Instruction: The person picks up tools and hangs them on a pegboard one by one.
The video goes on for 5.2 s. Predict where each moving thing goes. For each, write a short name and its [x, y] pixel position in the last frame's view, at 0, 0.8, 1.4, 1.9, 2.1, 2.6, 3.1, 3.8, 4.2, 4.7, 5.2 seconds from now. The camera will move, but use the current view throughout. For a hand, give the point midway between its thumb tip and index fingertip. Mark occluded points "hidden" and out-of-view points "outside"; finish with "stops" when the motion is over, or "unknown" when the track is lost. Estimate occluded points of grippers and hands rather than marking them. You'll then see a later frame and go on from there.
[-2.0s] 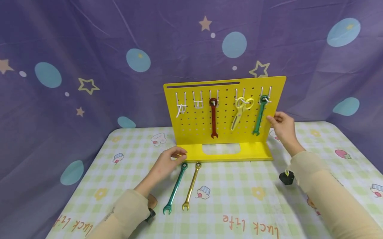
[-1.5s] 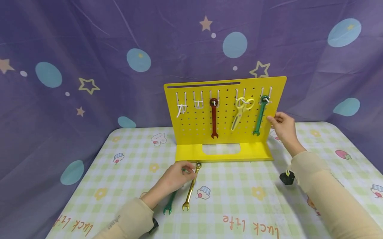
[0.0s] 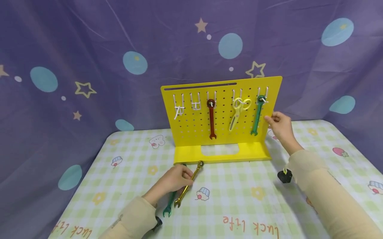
gold combination wrench: [189, 184] [190, 168] [195, 153] [198, 137] [197, 133] [193, 128] [194, 124] [197, 120] stops
left hand: [189, 181] [188, 163] [193, 150] [195, 134] [194, 131] [191, 126] [191, 122] [193, 118] [193, 118] [191, 122] [190, 128]

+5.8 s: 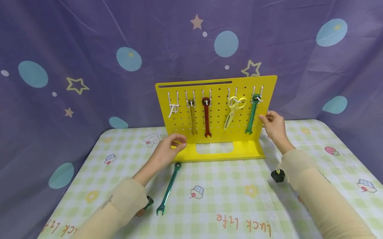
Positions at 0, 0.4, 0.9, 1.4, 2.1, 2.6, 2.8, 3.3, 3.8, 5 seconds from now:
green combination wrench: [169, 189] [169, 189] [169, 189] [169, 189] [170, 188] [168, 187] [168, 187] [165, 182] [167, 170] [166, 137]
left hand: [182, 142] [173, 153] [169, 164] [171, 174] [170, 178] [168, 181] [168, 183] [166, 178] [169, 166] [164, 134]

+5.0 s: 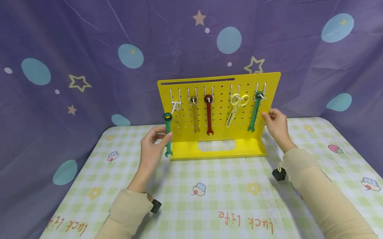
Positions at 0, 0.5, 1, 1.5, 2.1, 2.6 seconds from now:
green combination wrench: [168, 135] [172, 132] [175, 127] [178, 122] stops
left hand: [166, 132] [170, 129] [172, 124] [175, 118] [174, 116] [172, 121]

